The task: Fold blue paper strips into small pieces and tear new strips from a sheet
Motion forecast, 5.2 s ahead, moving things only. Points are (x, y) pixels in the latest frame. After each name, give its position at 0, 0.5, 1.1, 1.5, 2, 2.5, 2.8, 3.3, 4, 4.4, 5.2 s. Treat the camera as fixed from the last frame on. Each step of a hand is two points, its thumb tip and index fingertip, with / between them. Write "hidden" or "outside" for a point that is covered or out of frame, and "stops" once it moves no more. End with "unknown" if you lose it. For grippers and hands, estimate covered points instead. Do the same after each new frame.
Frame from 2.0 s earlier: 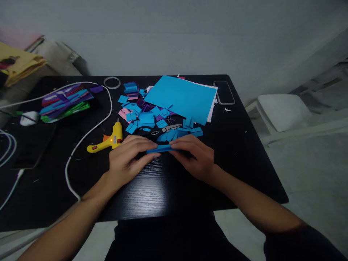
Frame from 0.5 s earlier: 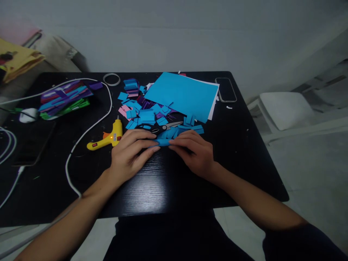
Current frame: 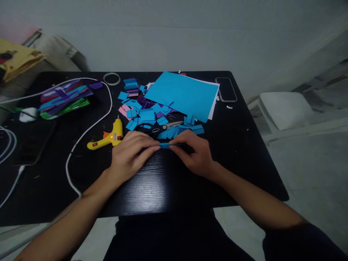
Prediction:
left hand: (158, 148)/(160, 146) (163, 151)/(164, 147) (160, 150)/(156, 155) (161, 150)/(156, 156) (159, 146)/(153, 152) (156, 143)/(150, 149) (154, 139)/(147, 148) (156, 138)/(157, 137) (160, 147)/(157, 135) (158, 142)/(154, 133) (157, 138)/(150, 135)
right hand: (173, 145)/(170, 146) (167, 149)/(167, 143) (168, 146)/(169, 143) (166, 151)/(167, 147) (169, 145)/(170, 138) (170, 139)/(172, 134) (175, 137)/(170, 131) (173, 141)/(172, 132) (171, 141)/(173, 136) (171, 141)/(172, 138) (173, 137)/(179, 132)

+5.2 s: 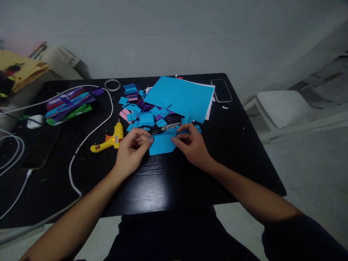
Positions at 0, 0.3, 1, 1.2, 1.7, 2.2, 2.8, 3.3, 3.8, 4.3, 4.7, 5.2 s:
folded blue paper strip: (162, 144) (162, 143) (162, 136) (162, 141) (158, 143) (162, 144) (162, 143) (161, 143) (163, 146) (163, 146) (162, 144) (163, 142)
left hand: (156, 139)/(149, 137) (154, 140)/(147, 139) (157, 144)/(158, 137) (157, 143)/(157, 140) (154, 140)/(152, 140) (158, 148)/(157, 142) (154, 142)/(155, 137) (156, 143)/(155, 142) (159, 150)/(158, 144) (158, 148)/(160, 143) (153, 149)/(158, 148) (157, 149)/(159, 147)
right hand: (171, 138)/(177, 133) (170, 142)/(169, 139) (170, 142)/(167, 137) (169, 142)/(168, 139) (166, 151)/(163, 144) (169, 144)/(170, 138) (169, 143)/(170, 137) (169, 146)/(169, 143) (170, 145)/(171, 146) (168, 145)/(169, 142) (172, 145)/(168, 145) (174, 143)/(170, 145)

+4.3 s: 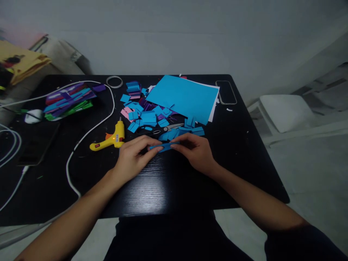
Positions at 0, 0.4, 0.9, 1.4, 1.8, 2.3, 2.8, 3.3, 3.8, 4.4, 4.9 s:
folded blue paper strip: (165, 147) (165, 145) (166, 143) (167, 143) (165, 148) (168, 149) (166, 147) (166, 154) (165, 152) (165, 148) (164, 152)
left hand: (160, 149)/(162, 144) (155, 150)/(160, 149) (159, 150)/(161, 148) (166, 151)/(160, 146) (166, 150)/(161, 146) (167, 153)/(164, 149) (163, 147)/(160, 148) (167, 152)/(161, 154) (166, 151)/(158, 146) (164, 148)/(165, 143) (165, 150)/(161, 144)
right hand: (170, 146)/(171, 143) (175, 147)/(171, 147) (177, 144)/(173, 146) (171, 149)/(171, 136) (168, 152)/(170, 136) (168, 153)/(172, 142) (170, 150)/(174, 143) (168, 151)/(175, 144) (168, 151)/(174, 145) (168, 151)/(172, 140) (167, 150)/(169, 143)

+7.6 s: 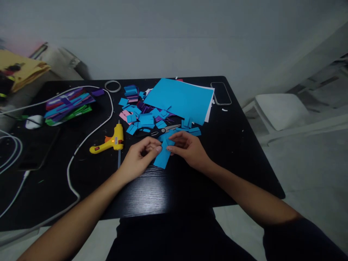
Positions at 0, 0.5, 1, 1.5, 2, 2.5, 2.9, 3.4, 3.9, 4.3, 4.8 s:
left hand: (163, 148)/(161, 148) (160, 145)/(159, 143) (158, 145)/(161, 141) (158, 146)/(161, 140) (161, 149)/(160, 141) (161, 149)/(159, 147) (162, 149)/(161, 146) (161, 150)/(162, 144) (162, 153)/(162, 148) (162, 152)/(162, 149) (164, 151)/(160, 145)
right hand: (166, 150)/(170, 140) (166, 148)/(165, 144) (169, 147)/(165, 141) (170, 145)/(165, 141) (166, 153)/(164, 141) (165, 151)/(166, 145) (165, 149)/(169, 147) (165, 149)/(167, 143) (165, 153)/(166, 148) (165, 152)/(166, 148) (164, 153)/(169, 143)

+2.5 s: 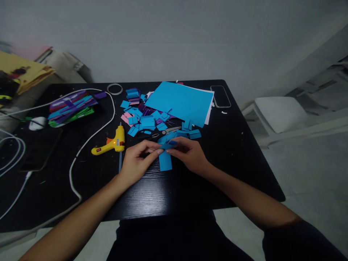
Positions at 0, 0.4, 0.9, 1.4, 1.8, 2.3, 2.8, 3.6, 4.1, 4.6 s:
folded blue paper strip: (166, 155) (165, 154) (166, 151) (166, 154) (165, 156) (166, 150) (166, 155) (164, 148) (166, 160) (165, 158)
left hand: (162, 151)/(160, 149) (163, 151)/(161, 148) (162, 152)/(163, 146) (162, 154)/(163, 150) (162, 154)/(162, 150) (164, 153)/(161, 147) (161, 152)/(162, 149) (160, 154)/(160, 150) (159, 152)/(163, 151) (159, 156)/(162, 155)

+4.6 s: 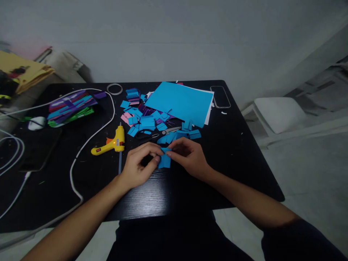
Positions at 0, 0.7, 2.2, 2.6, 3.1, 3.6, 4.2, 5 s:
folded blue paper strip: (165, 158) (164, 158) (162, 156) (166, 148) (166, 151) (169, 146) (164, 143) (164, 147)
left hand: (159, 156)/(162, 155) (164, 153)/(163, 151) (160, 148)/(161, 148) (162, 150)/(162, 147) (161, 149)/(160, 151) (164, 153)/(163, 156) (160, 153)/(155, 142) (159, 152)/(160, 151)
right hand: (165, 155)/(169, 149) (166, 152)/(165, 151) (162, 157)/(165, 158) (167, 149)/(168, 147) (168, 148)/(168, 145) (165, 153)/(170, 141) (166, 154)/(169, 149) (168, 154)/(168, 151)

